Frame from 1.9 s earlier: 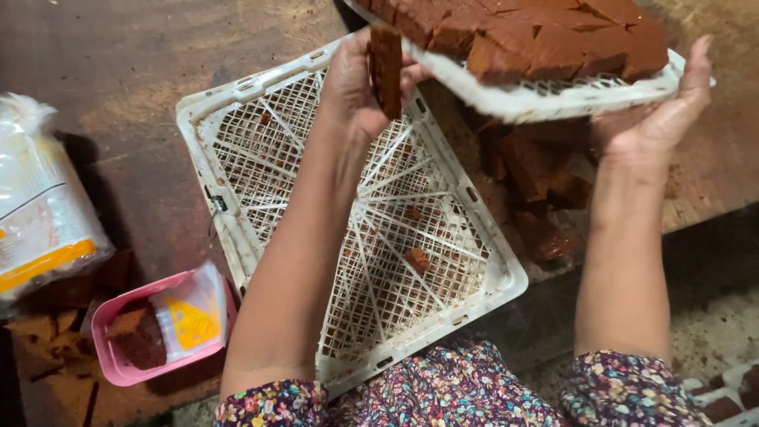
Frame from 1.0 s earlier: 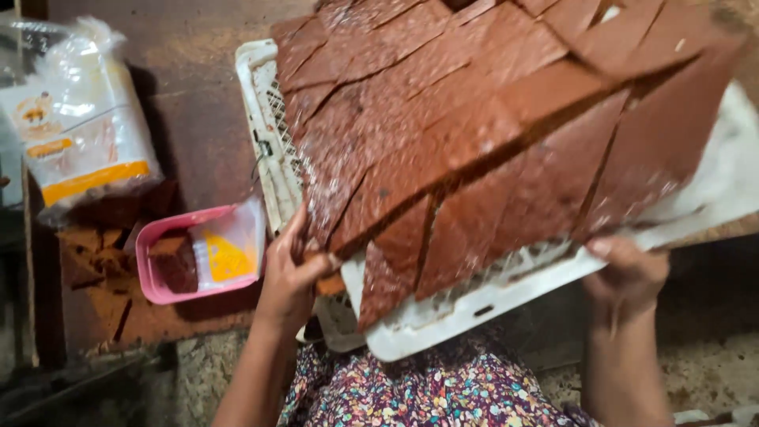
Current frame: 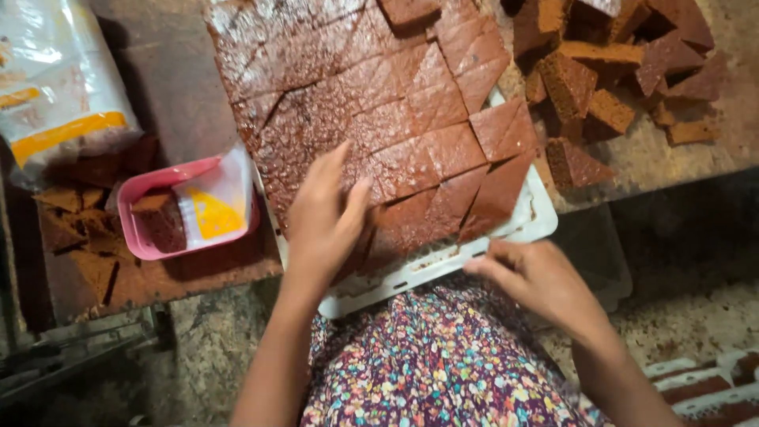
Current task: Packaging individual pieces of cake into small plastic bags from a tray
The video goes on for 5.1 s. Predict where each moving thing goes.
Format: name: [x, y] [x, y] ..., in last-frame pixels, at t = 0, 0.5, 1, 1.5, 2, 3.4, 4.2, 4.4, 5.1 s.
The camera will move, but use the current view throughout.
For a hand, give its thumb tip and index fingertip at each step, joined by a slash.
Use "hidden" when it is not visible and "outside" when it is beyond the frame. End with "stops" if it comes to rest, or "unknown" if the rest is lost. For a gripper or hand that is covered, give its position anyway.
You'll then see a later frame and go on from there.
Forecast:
brown cake piece: [341, 220] [376, 165] [384, 152] [379, 164] [389, 152] hidden hidden hidden hidden
triangular brown cake piece: [409, 11] [409, 11] [409, 11] [409, 11] [409, 11] [401, 12] [441, 105] [451, 108] [451, 108]
triangular brown cake piece: [336, 270] [336, 270] [336, 270] [336, 270] [336, 270] [336, 270] [336, 270] [347, 253] [387, 188]
small clear bag with yellow label: hidden hidden hidden hidden hidden [226, 187] [223, 181] [225, 180] [304, 153]
left hand: [364, 183]/[351, 141] [306, 346]/[273, 383] [349, 341]/[349, 340] [254, 203]/[228, 172] [231, 204]/[223, 177] [234, 185]/[206, 154] [238, 202]/[242, 180] [239, 198]/[240, 177] [348, 195]/[360, 147]
right hand: [472, 268]/[493, 279] [375, 186]/[387, 136] [390, 173]/[368, 158] [380, 197]/[377, 164] [405, 173]/[402, 137] [399, 11]/outside [450, 123]/[452, 84] [330, 283]/[299, 275] [372, 199]/[375, 166]

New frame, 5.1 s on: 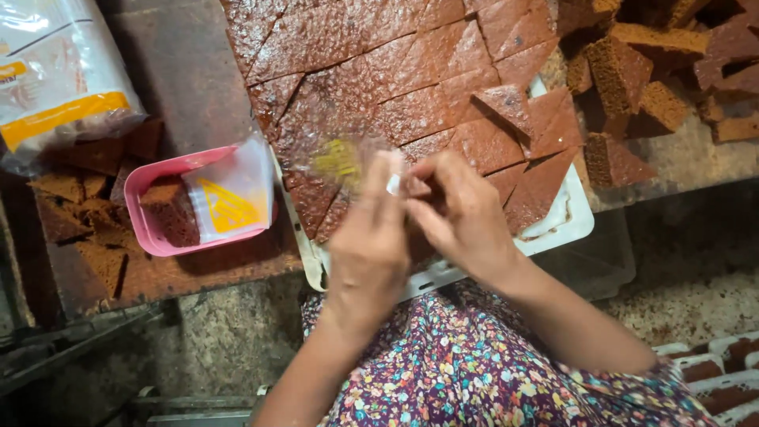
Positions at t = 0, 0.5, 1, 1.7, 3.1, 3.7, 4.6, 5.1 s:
triangular brown cake piece: hidden hidden [414, 191] [359, 155] hidden hidden hidden hidden
triangular brown cake piece: [418, 248] [418, 248] [418, 248] hidden [418, 216] hidden hidden hidden
triangular brown cake piece: hidden hidden hidden hidden hidden [431, 204] [416, 224] [495, 60]
small clear bag with yellow label: [231, 199] [231, 199] [241, 186] [306, 158] hidden hidden hidden hidden
small clear bag with yellow label: hidden hidden hidden [221, 206] [323, 187] hidden hidden hidden
small clear bag with yellow label: hidden hidden hidden hidden [235, 197] [235, 197] [279, 157] [448, 73]
left hand: [384, 207]/[402, 157] [252, 200]/[236, 145] [251, 191]/[224, 199] [399, 212]/[416, 154] [393, 226]/[395, 178] [250, 212]/[238, 162] [319, 215]/[320, 163] [284, 235]/[310, 163]
right hand: [405, 207]/[411, 172] [367, 254]/[356, 255] [425, 201]/[430, 153] [413, 204]/[402, 191] [403, 232]/[403, 189] [429, 249]/[397, 253] [444, 249]/[436, 199] [464, 51]/[467, 41]

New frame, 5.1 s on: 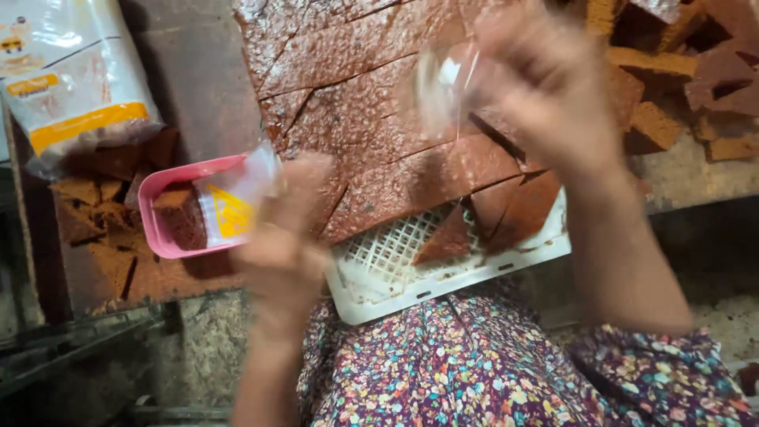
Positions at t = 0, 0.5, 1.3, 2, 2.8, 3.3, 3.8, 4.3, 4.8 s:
triangular brown cake piece: [447, 238] [441, 250] [363, 140] hidden hidden hidden hidden hidden hidden
triangular brown cake piece: hidden hidden hidden outside [335, 99] hidden hidden hidden hidden
triangular brown cake piece: hidden hidden hidden hidden hidden hidden [397, 113] [424, 240] [412, 232]
small clear bag with yellow label: [235, 202] [254, 192] [349, 142] hidden hidden hidden hidden hidden hidden
small clear bag with yellow label: hidden hidden [229, 195] [231, 176] [339, 87] hidden hidden hidden hidden
small clear bag with yellow label: hidden hidden hidden hidden [236, 156] [236, 156] [235, 143] [309, 127] [294, 95]
left hand: [292, 237]/[318, 168] [268, 202]/[238, 204] [393, 231]/[395, 169] [256, 204]/[251, 192] [377, 177]/[387, 140] [258, 208]/[252, 204] [276, 191]/[263, 146] [367, 168]/[355, 109] [310, 154]/[303, 113]
right hand: [462, 68]/[465, 59] [454, 266]/[449, 242] [371, 158]/[370, 114] [278, 5]/outside [351, 131]/[351, 90] [291, 16]/outside [406, 131]/[389, 94] [392, 176]/[396, 145] [421, 226]/[409, 221]

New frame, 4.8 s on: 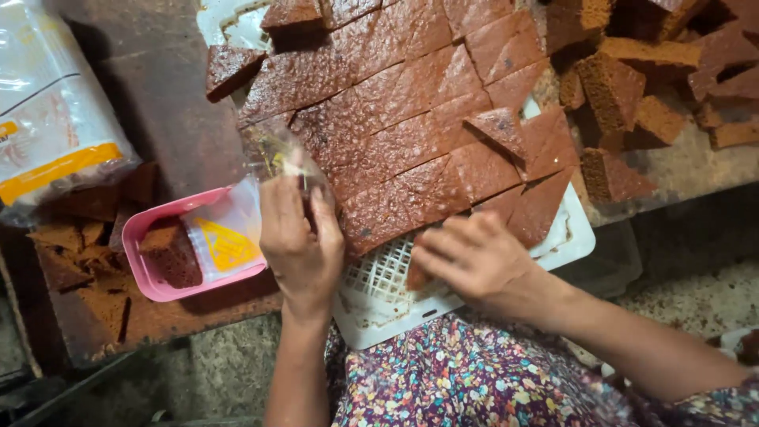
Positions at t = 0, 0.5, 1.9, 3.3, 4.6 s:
triangular brown cake piece: [420, 270] [440, 228] hidden hidden hidden
triangular brown cake piece: [293, 13] [293, 13] [288, 35] hidden hidden
triangular brown cake piece: [230, 69] [230, 69] [230, 69] [230, 69] outside
small clear bag with yellow label: [282, 160] [319, 191] hidden hidden hidden
left hand: [306, 191]/[295, 152] [383, 234]/[384, 156] [260, 246]/[259, 221] [259, 233]/[220, 187] [245, 233]/[216, 190]
right hand: [428, 259]/[415, 254] [470, 251]/[454, 178] [312, 35]/[251, 3] [274, 12]/outside outside

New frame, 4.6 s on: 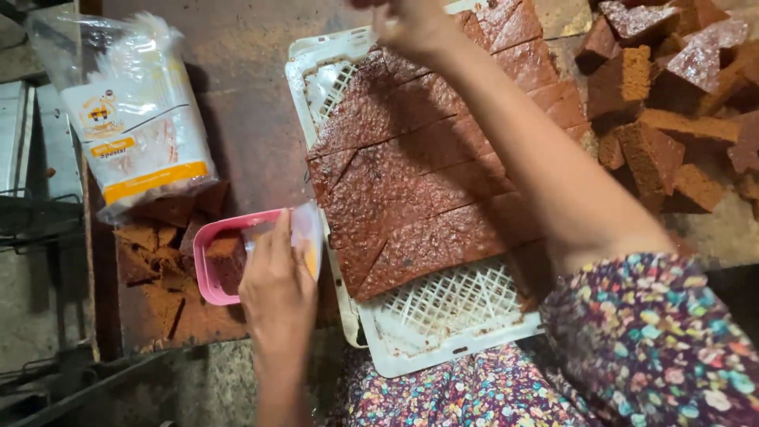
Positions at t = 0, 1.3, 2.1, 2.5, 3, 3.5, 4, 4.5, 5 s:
triangular brown cake piece: hidden hidden [425, 235] [432, 222] [441, 225] hidden hidden hidden hidden
triangular brown cake piece: hidden hidden [422, 57] [422, 57] [422, 57] [431, 94] [438, 127] [423, 280] [481, 83]
small clear bag with yellow label: hidden [303, 236] [339, 194] [364, 187] [424, 200] hidden hidden hidden hidden
small clear bag with yellow label: hidden hidden hidden hidden [276, 246] [276, 246] [285, 239] [333, 222] [467, 111]
left hand: [299, 250]/[282, 210] [308, 245]/[291, 209] [374, 253]/[371, 189] [411, 252]/[418, 191] [469, 277]/[495, 246] [298, 265]/[302, 225] [303, 263]/[306, 241] [355, 267]/[355, 213] [321, 262]/[340, 218]
right hand: [372, 17]/[347, 3] [369, 16]/outside [443, 242]/[432, 209] [447, 239]/[446, 221] [447, 211]/[414, 218] [440, 54]/[386, 26] [453, 149]/[457, 121] [448, 306]/[417, 257] [475, 131]/[444, 103]

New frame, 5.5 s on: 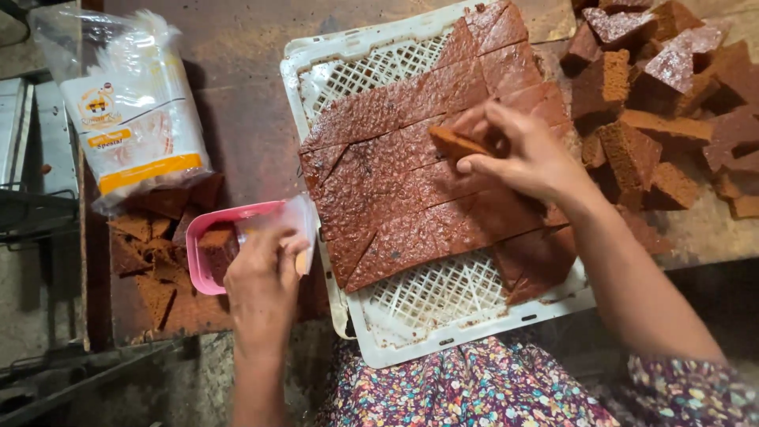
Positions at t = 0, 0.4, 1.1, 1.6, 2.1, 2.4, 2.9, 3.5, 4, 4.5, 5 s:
triangular brown cake piece: [458, 144] [422, 247] hidden hidden hidden hidden hidden hidden hidden hidden hidden
triangular brown cake piece: hidden hidden hidden [454, 143] [425, 222] [432, 37] hidden hidden hidden hidden hidden
triangular brown cake piece: [460, 45] [460, 45] [449, 66] [430, 192] [430, 192] [430, 192] [437, 187] [402, 185] hidden hidden hidden
triangular brown cake piece: hidden hidden hidden hidden hidden hidden [513, 38] [513, 38] [491, 29] [419, 258] hidden
small clear bag with yellow label: [288, 231] [342, 191] hidden hidden hidden hidden hidden hidden hidden hidden hidden
small clear bag with yellow label: hidden [279, 236] [279, 236] [282, 228] [355, 191] [439, 67] hidden hidden hidden hidden hidden
small clear bag with yellow label: hidden hidden hidden hidden [281, 245] [283, 239] [285, 231] [406, 196] hidden hidden hidden
small clear bag with yellow label: hidden hidden hidden hidden hidden hidden hidden [284, 243] [286, 227] [350, 204] [462, 30]
left hand: [300, 246]/[294, 231] [382, 237]/[374, 199] [300, 247]/[290, 225] [288, 250]/[294, 222] [404, 243]/[411, 201] [314, 243]/[319, 197] [299, 242]/[288, 239] [435, 263]/[449, 219] [295, 246]/[289, 228] [403, 251]/[373, 202] [365, 231]/[349, 194]
right hand: [460, 167]/[459, 136] [430, 269]/[417, 226] [466, 58]/[452, 40] [468, 134]/[455, 121] [413, 252]/[414, 207] [422, 204]/[393, 161] [457, 208]/[439, 168] [431, 206]/[422, 182] [497, 36]/[519, 22] [430, 281]/[428, 235] [478, 100]/[470, 80]

